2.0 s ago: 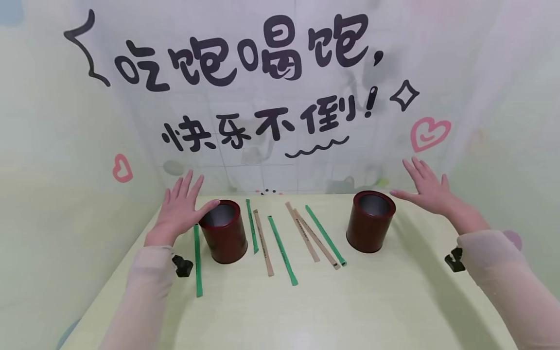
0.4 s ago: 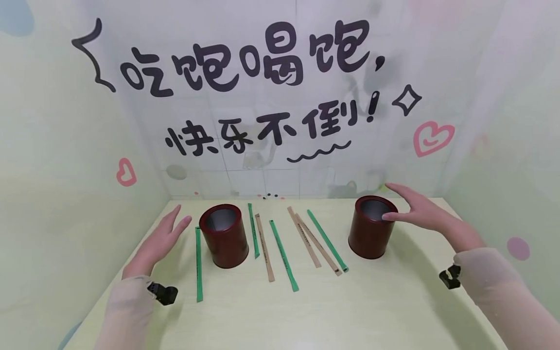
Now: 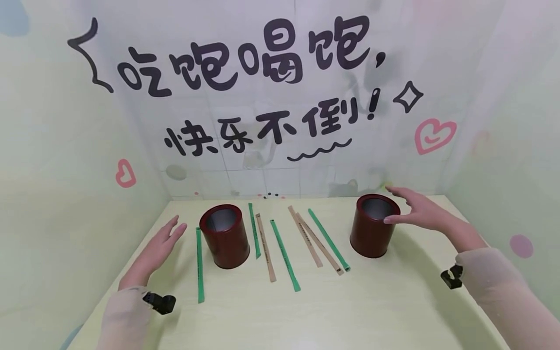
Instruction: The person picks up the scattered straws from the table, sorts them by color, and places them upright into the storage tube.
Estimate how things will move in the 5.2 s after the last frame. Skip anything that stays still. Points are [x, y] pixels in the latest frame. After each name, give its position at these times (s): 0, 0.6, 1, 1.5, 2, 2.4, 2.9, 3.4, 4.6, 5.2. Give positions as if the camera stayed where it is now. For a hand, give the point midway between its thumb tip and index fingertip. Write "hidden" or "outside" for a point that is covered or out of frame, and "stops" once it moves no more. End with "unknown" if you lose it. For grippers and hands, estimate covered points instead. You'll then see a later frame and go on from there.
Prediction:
green wrapped straw: [200, 264] [200, 264] [200, 264] [200, 264] [201, 261] [200, 265] [194, 262] [175, 232] [203, 162] [275, 155]
left hand: [174, 221] [172, 230] [176, 235] [187, 256] [193, 265] [191, 266] [186, 265] [175, 246] [215, 187] [278, 180]

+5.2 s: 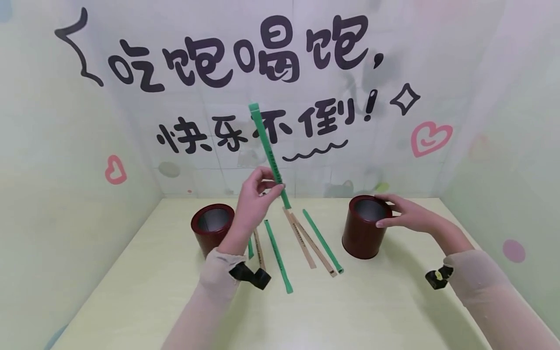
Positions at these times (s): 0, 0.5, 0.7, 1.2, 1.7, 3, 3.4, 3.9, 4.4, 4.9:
green wrapped straw: [270, 156] [303, 162] [315, 164] [335, 164] [354, 172] [353, 203] stops
left hand: [273, 181] [304, 185] [315, 186] [334, 185] [351, 190] [325, 193] [299, 194] [274, 201] [267, 213] [261, 215]

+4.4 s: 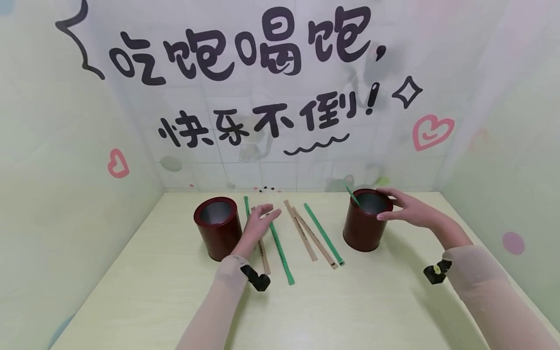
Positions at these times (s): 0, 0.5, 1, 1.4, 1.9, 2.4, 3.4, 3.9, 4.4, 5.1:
green wrapped straw: [280, 249] [280, 249] [281, 248] [292, 253] [305, 243] [311, 220] [320, 186] [324, 189] [339, 193] [347, 198]
left hand: [268, 207] [262, 210] [266, 217] [267, 227] [269, 225] [271, 207] [275, 180] [284, 174] [304, 176] [314, 181]

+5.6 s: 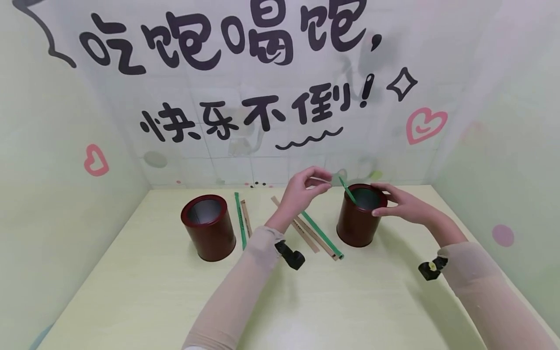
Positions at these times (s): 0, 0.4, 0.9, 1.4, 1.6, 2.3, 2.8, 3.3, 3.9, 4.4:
green wrapped straw: [318, 230] [318, 230] [318, 230] [318, 230] [318, 230] [327, 239] [338, 231] [336, 216] [329, 183] [338, 179]
left hand: [322, 181] [305, 180] [297, 183] [300, 194] [299, 198] [293, 212] [296, 206] [289, 185] [283, 157] [297, 158]

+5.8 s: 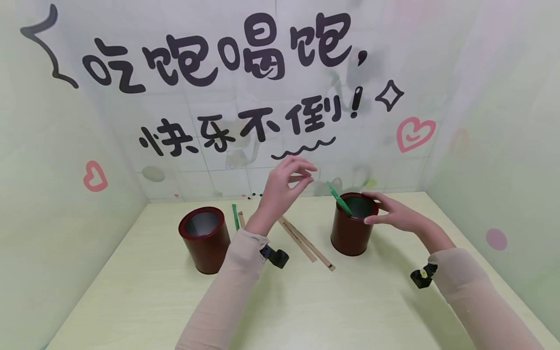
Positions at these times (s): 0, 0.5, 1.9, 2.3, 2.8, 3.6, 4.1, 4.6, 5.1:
green wrapped straw: [237, 221] [237, 221] [237, 221] [237, 221] [237, 221] [241, 227] [250, 223] [258, 201] [272, 177]
dark red storage tube: [206, 239] [206, 239] [206, 239] [199, 234] [193, 235] stops
left hand: [306, 175] [292, 176] [251, 219] [243, 225] [235, 240] [233, 246] [230, 246] [236, 230] [247, 210]

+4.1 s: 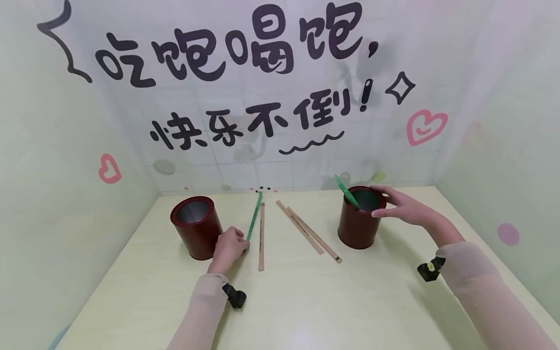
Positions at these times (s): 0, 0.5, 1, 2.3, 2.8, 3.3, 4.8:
green wrapped straw: [254, 220] [263, 198] [277, 174] [335, 176] [335, 192] [346, 196] [353, 198]
left hand: [237, 240] [243, 224] [254, 206] [290, 178] [307, 176] [322, 176] [264, 171]

